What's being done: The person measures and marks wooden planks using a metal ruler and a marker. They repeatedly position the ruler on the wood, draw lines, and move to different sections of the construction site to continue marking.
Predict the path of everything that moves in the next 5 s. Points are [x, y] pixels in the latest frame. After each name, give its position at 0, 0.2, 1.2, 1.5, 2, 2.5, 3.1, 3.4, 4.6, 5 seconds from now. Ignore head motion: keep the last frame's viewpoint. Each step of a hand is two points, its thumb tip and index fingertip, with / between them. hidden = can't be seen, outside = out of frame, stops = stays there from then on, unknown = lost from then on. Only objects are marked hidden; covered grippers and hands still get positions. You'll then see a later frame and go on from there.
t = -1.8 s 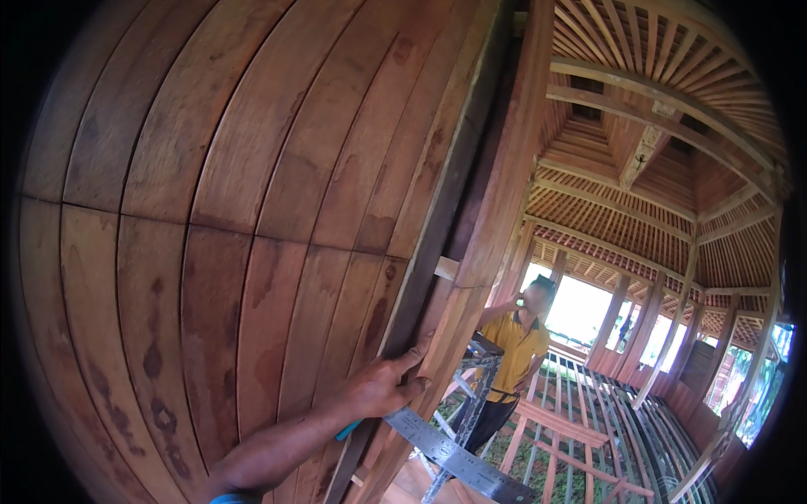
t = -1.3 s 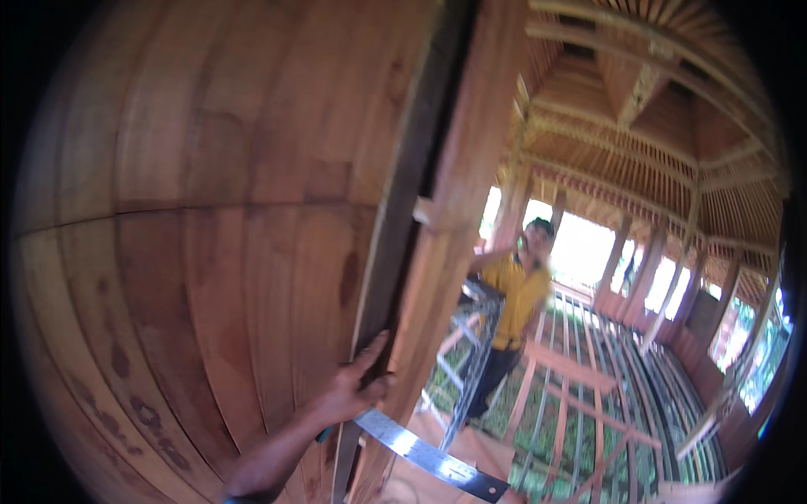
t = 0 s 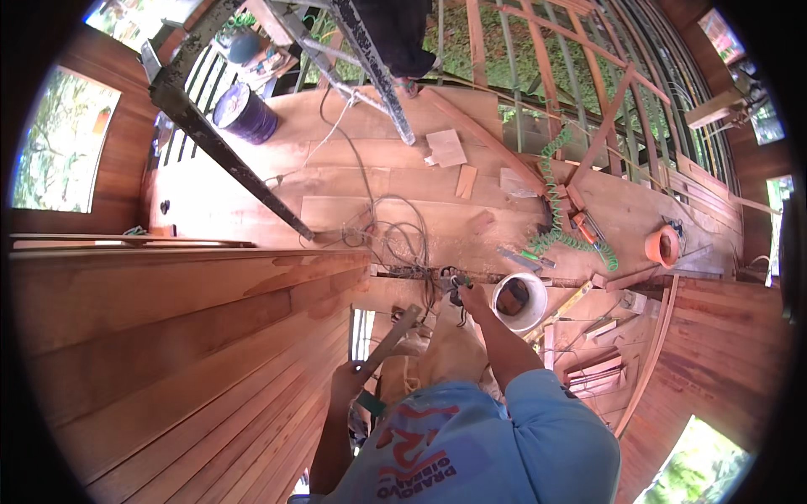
metal try square with teal handle: [385, 348] [391, 322] [410, 226] stops
reddish rectangular wood piece: [363, 232] [363, 232] [363, 232] [363, 232] [363, 232] [363, 232] [366, 211] [367, 212] [411, 234] [424, 229]
reddish wood offcut with notched end: [480, 223] [480, 223] [480, 223] [481, 219] [458, 208] [412, 223] stops
black tape measure with strap: [454, 290] [465, 284] [441, 230] [448, 232] stops
black marker with white end: [459, 281] [465, 280] [445, 229] [492, 220] [463, 215] [446, 219] [457, 221] [441, 228] [435, 224] [446, 229]
green carpenter pencil: hidden [474, 280] [452, 226] [496, 220] [475, 209] [469, 214] [461, 221] [446, 227] [440, 223] [451, 228]
left hand: [373, 368]/[365, 369] [379, 348]/[372, 350] [403, 240]/[400, 241] [407, 242]/[403, 239] [407, 244]/[402, 240] [407, 241]/[401, 236] [372, 222]/[363, 221] [373, 222]/[365, 223] [395, 245]/[394, 243] [402, 247]/[394, 241]
right hand: [460, 284]/[462, 290] [468, 281]/[473, 282] [448, 231]/[453, 223] [488, 220]/[493, 224] [464, 215]/[477, 208] [447, 221]/[448, 216] [457, 222]/[457, 217] [441, 228]/[440, 225] [434, 226]/[432, 227] [444, 230]/[444, 230]

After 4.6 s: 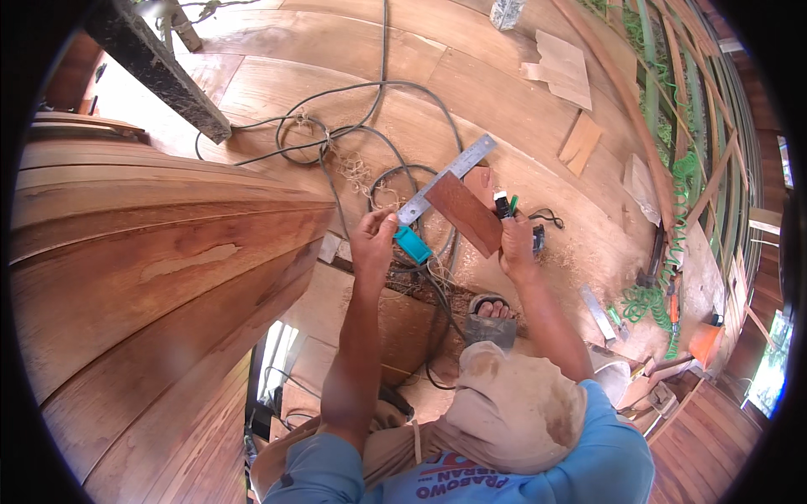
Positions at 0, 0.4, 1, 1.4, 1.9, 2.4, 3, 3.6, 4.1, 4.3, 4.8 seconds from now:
metal try square with teal handle: [431, 192] [435, 188] [419, 183] [429, 189] [467, 239] [445, 218] [452, 239] [456, 240] stops
reddish rectangular wood piece: [464, 213] [492, 213] [474, 215] [460, 212] stops
black marker with white end: [502, 205] [516, 224] [484, 231] [467, 232] [487, 246] [493, 239] [505, 211] [509, 205] stops
green carpenter pencil: [513, 205] [527, 226] [491, 229] [477, 228] [496, 239] [502, 233] [513, 204] [515, 199] stops
left hand: [394, 217]/[393, 211] [408, 226]/[394, 206] [404, 230]/[389, 221] [407, 234]/[407, 222] [432, 270]/[434, 271] [409, 248]/[408, 254] [424, 256]/[413, 263] [431, 254]/[426, 251] [433, 249]/[428, 251] stops
right hand: [498, 208]/[491, 207] [512, 224]/[508, 222] [484, 232]/[482, 237] [468, 235]/[462, 233] [485, 246]/[477, 242] [492, 240]/[485, 235] [506, 212]/[501, 216] [511, 214]/[498, 201] stops

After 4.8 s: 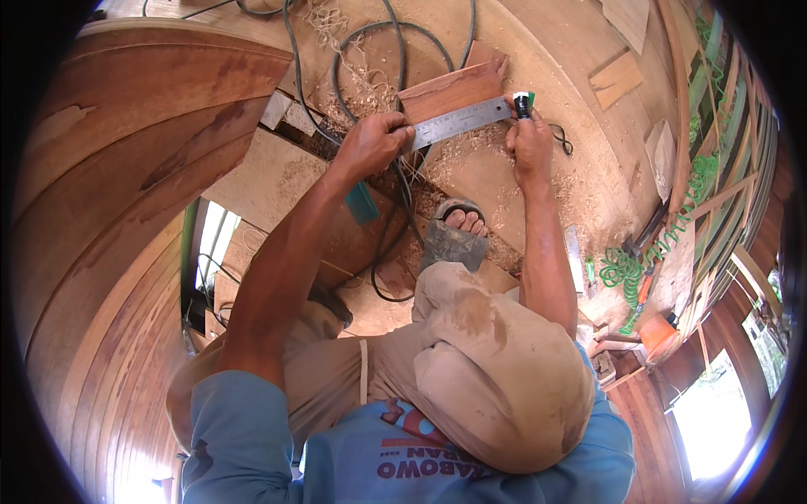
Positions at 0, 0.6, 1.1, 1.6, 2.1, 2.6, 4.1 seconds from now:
metal try square with teal handle: [444, 126] [445, 126] [470, 145] [465, 165] [440, 126] [442, 126] [435, 127]
black marker with white end: [522, 106] [570, 98] [550, 108] [537, 105] [507, 112] [498, 113] [468, 94]
green carpenter pencil: [531, 101] [560, 108] [563, 106] [552, 108] [525, 112] [511, 110] [493, 88]
left hand: [410, 129]/[407, 133] [410, 130]/[407, 136] [438, 150]/[442, 167] [440, 185]/[437, 187] [411, 151]/[422, 115] stops
right hand: [520, 112]/[507, 100] [568, 96]/[547, 88] [544, 110]/[528, 101] [535, 103]/[529, 115] [509, 114]/[506, 105] [502, 118]/[502, 102] [472, 93]/[471, 87]

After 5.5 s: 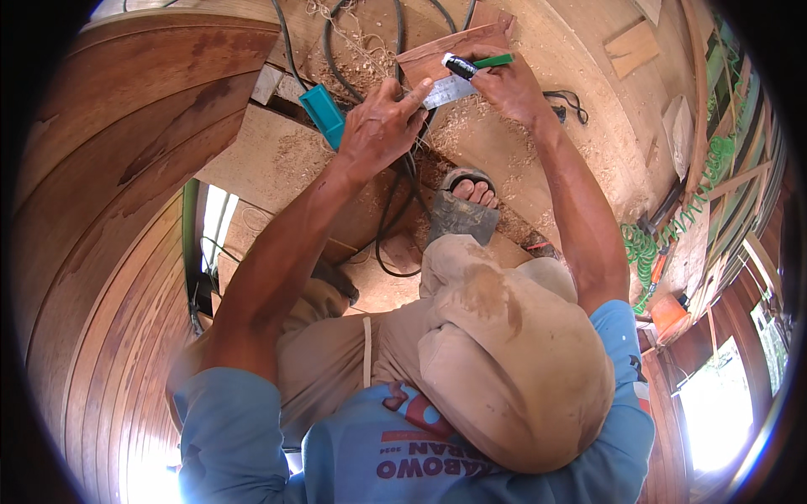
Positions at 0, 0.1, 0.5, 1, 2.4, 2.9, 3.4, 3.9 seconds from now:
metal try square with teal handle: [435, 93] [435, 93] [435, 93] [434, 93] [427, 145] [466, 62] outside [336, 1]
reddish rectangular wood piece: [441, 57] [441, 57] [441, 57] [441, 57] [441, 57] [441, 57] [435, 83] [404, 143]
black marker with white end: [459, 67] [460, 67] [459, 67] [459, 68] [453, 103] [590, 71] [423, 50] [399, 104]
green carpenter pencil: [489, 62] [490, 63] [491, 64] [491, 66] [475, 118] [600, 99] [447, 39] [425, 93]
left hand: [420, 114]/[431, 85] [420, 114]/[430, 83] [421, 115]/[430, 82] [422, 114]/[431, 84] [419, 131]/[404, 120] [443, 67]/[424, 78] outside/[322, 18] outside/[326, 16]
right hand: [464, 71]/[454, 68] [465, 69]/[454, 65] [464, 72]/[453, 66] [464, 72]/[455, 66] [458, 115]/[454, 86] [579, 71]/[574, 51] [423, 46]/[440, 31] [417, 107]/[421, 88]

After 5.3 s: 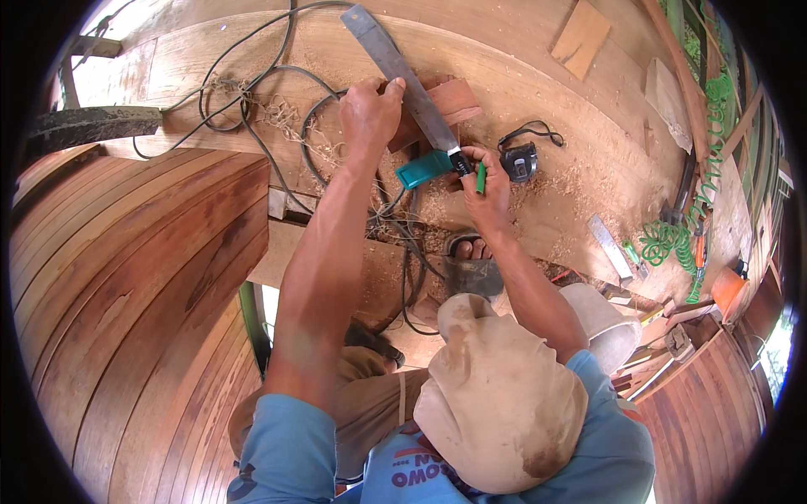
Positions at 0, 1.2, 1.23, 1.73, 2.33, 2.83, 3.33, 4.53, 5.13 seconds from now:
black marker with white end: [459, 161] [455, 147] [455, 147] [456, 143] [442, 133] [444, 137] [444, 137] [472, 106] [448, 94]
green carpenter pencil: [480, 178] [468, 163] [467, 163] [472, 160] [458, 140] [458, 143] [461, 142] [490, 113] [472, 94]
left hand: [397, 83]/[388, 91] [434, 170]/[417, 100] [433, 169]/[417, 100] [429, 166]/[417, 98] stops
right hand: [462, 169]/[461, 153] [459, 157]/[456, 137] [459, 157]/[456, 137] [460, 155]/[456, 134] [447, 138]/[445, 114] [439, 143]/[439, 122] [436, 144]/[440, 120] [469, 109]/[459, 89] [452, 99]/[444, 84]

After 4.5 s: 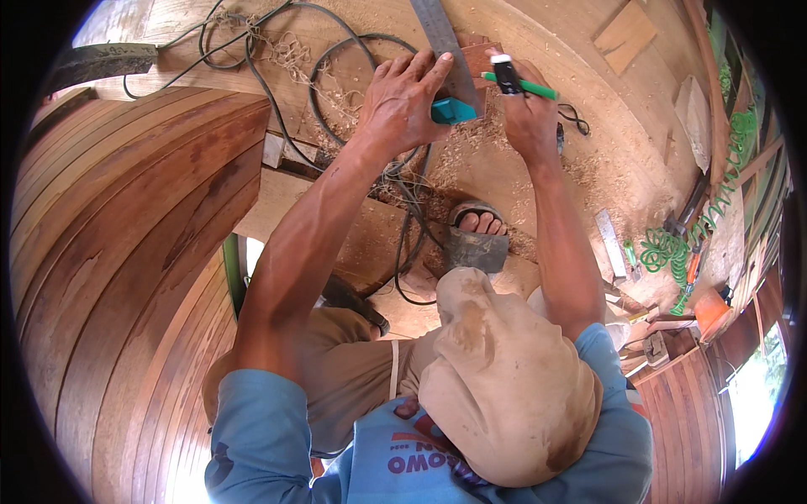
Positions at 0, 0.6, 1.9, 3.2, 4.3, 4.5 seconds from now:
metal try square with teal handle: [445, 48] [445, 48] [418, 35] [325, 51] [319, 45] [316, 41]
reddish rectangular wood piece: [469, 67] [469, 67] [469, 67] [458, 93] [489, 79] [484, 76]
black marker with white end: [506, 74] [482, 58] [532, 108] [476, 80] [498, 63] [503, 66]
green carpenter pencil: [523, 86] [507, 62] [546, 124] [504, 91] [524, 80] [524, 81]
left hand: [443, 124]/[448, 56] [444, 124]/[447, 54] [424, 123]/[413, 97] [343, 122]/[328, 111] [370, 112]/[358, 90] [368, 108]/[358, 90]
right hand: [502, 77]/[495, 55] [485, 63]/[479, 46] [525, 110]/[527, 89] [475, 78]/[485, 74] [500, 73]/[507, 53] [506, 76]/[516, 63]

